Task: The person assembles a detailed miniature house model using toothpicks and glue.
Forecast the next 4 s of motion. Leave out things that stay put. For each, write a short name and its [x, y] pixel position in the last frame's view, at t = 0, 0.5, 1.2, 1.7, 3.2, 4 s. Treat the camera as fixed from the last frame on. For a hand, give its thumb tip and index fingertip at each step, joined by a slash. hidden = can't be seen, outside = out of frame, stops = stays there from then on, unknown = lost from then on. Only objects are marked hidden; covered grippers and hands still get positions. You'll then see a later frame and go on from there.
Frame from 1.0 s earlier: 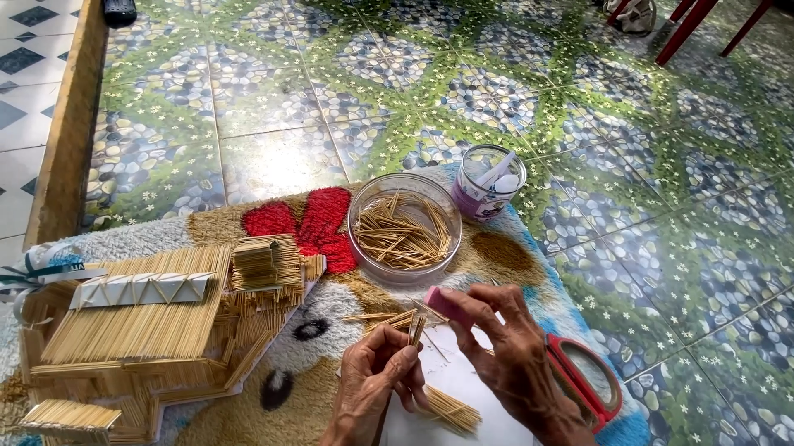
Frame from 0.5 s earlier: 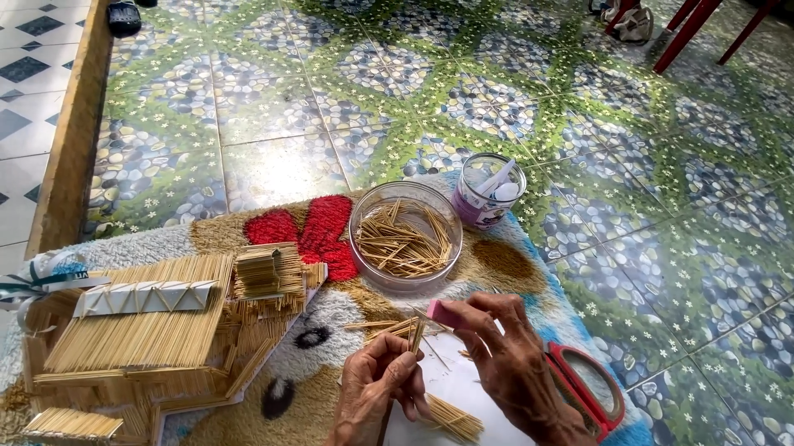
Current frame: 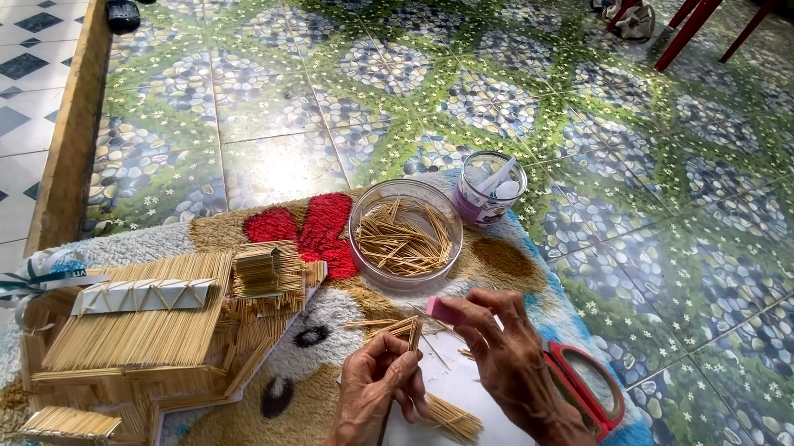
left hand: [417, 358]/[413, 360] [419, 360]/[415, 365] [408, 348]/[413, 357] [414, 355]/[419, 366] [419, 361]/[422, 348] [425, 358]/[429, 353]
right hand: [453, 333]/[448, 303] [452, 332]/[447, 304] [445, 319]/[442, 291] [440, 347]/[420, 320] [445, 346]/[445, 312] [462, 334]/[458, 316]

